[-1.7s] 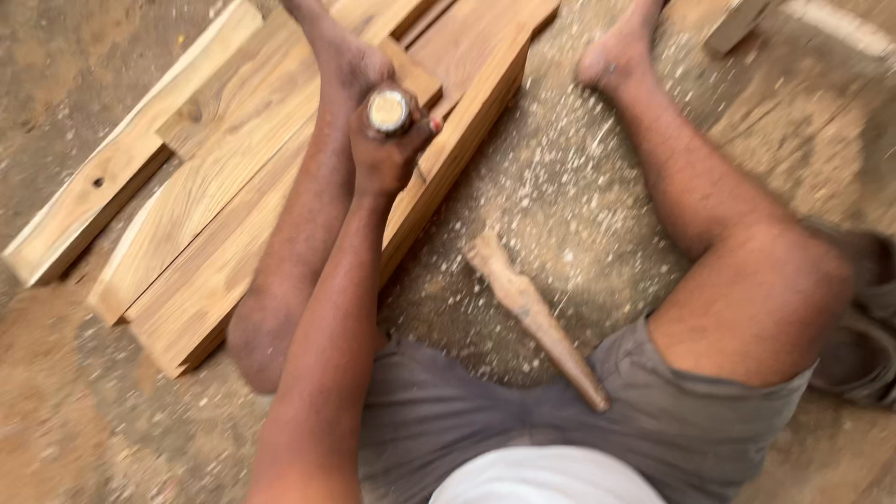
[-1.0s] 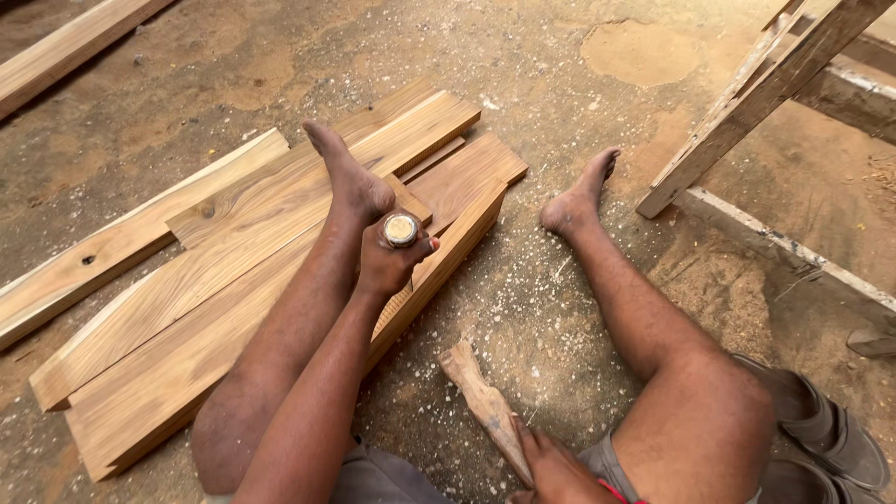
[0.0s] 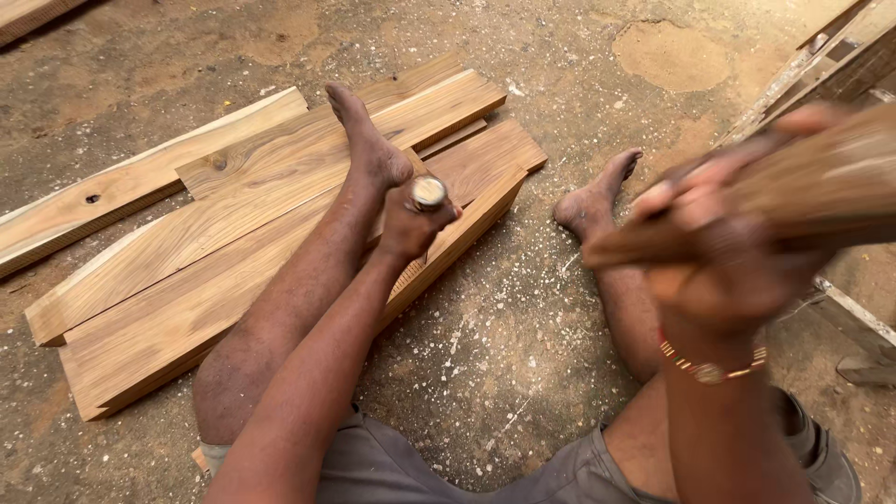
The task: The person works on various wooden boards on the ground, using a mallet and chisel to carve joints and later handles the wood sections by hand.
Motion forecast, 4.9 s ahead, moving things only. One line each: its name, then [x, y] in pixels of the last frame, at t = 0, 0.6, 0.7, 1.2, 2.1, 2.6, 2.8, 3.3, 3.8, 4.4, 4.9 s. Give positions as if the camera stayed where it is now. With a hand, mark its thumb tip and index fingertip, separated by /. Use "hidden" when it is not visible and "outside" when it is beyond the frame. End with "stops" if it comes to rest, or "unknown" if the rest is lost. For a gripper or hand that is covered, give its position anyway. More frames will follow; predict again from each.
wood-handled chisel: [426, 206] [395, 204] [449, 226] [407, 205] [434, 202] [424, 210] [411, 204] [585, 385] [596, 394] [590, 395] [508, 294]
wooden club mallet: [791, 196] [540, 157] [657, 116] [492, 166] [620, 123] [507, 191] [541, 326] [479, 464] stops
narrow wooden board with chisel cuts: [395, 298] [395, 298] [395, 298] [395, 298] [395, 298] [395, 298] [395, 298] [395, 298] [376, 307] [379, 329] [391, 324]
left hand: [463, 216]/[451, 210] [444, 192]/[403, 149] [471, 213]/[451, 195] [451, 190]/[405, 143] [464, 199]/[446, 197] [460, 208]/[448, 201] [452, 208]/[435, 204] [605, 413]/[598, 382] [410, 290]/[401, 268] [405, 322]/[398, 302] [540, 321]/[524, 300]
right hand: [678, 202]/[715, 153] [555, 243]/[604, 161] [584, 193]/[636, 140] [569, 232]/[566, 190] [586, 208]/[617, 152] [570, 274]/[566, 216] [554, 409]/[554, 362] [529, 427]/[535, 403] [556, 389]/[540, 386] [549, 391]/[535, 387] [467, 340]/[472, 312]

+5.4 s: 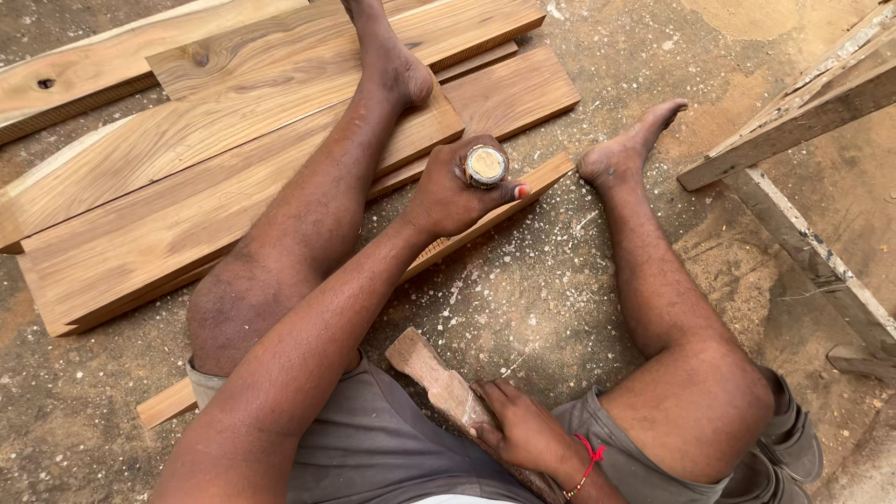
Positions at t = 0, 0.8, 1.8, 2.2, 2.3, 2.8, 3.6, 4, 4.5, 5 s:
wood-handled chisel: [480, 172] [469, 174] [474, 177] [480, 188] [513, 226] [459, 172] [466, 179] [493, 193] [511, 181] [461, 158]
wooden club mallet: [462, 403] [734, 247] outside [702, 167] [847, 220] [596, 183] [750, 190] [811, 183] outside [763, 160]
left hand: [527, 192]/[500, 179] [516, 199]/[494, 194] [521, 202]/[502, 190] [524, 205]/[510, 204] [538, 219]/[528, 215] [502, 186]/[485, 173] [516, 187]/[499, 187] [526, 201]/[509, 193] [540, 198]/[533, 187] [504, 162]/[496, 153]
right hand: [478, 429]/[479, 381] [628, 311]/[671, 251] [654, 100]/[678, 102] [641, 265]/[706, 207] [721, 201]/[789, 155] [611, 275]/[654, 216] [678, 258]/[739, 204] [620, 171]/[659, 143] [664, 118]/[697, 105] [688, 252]/[755, 192]

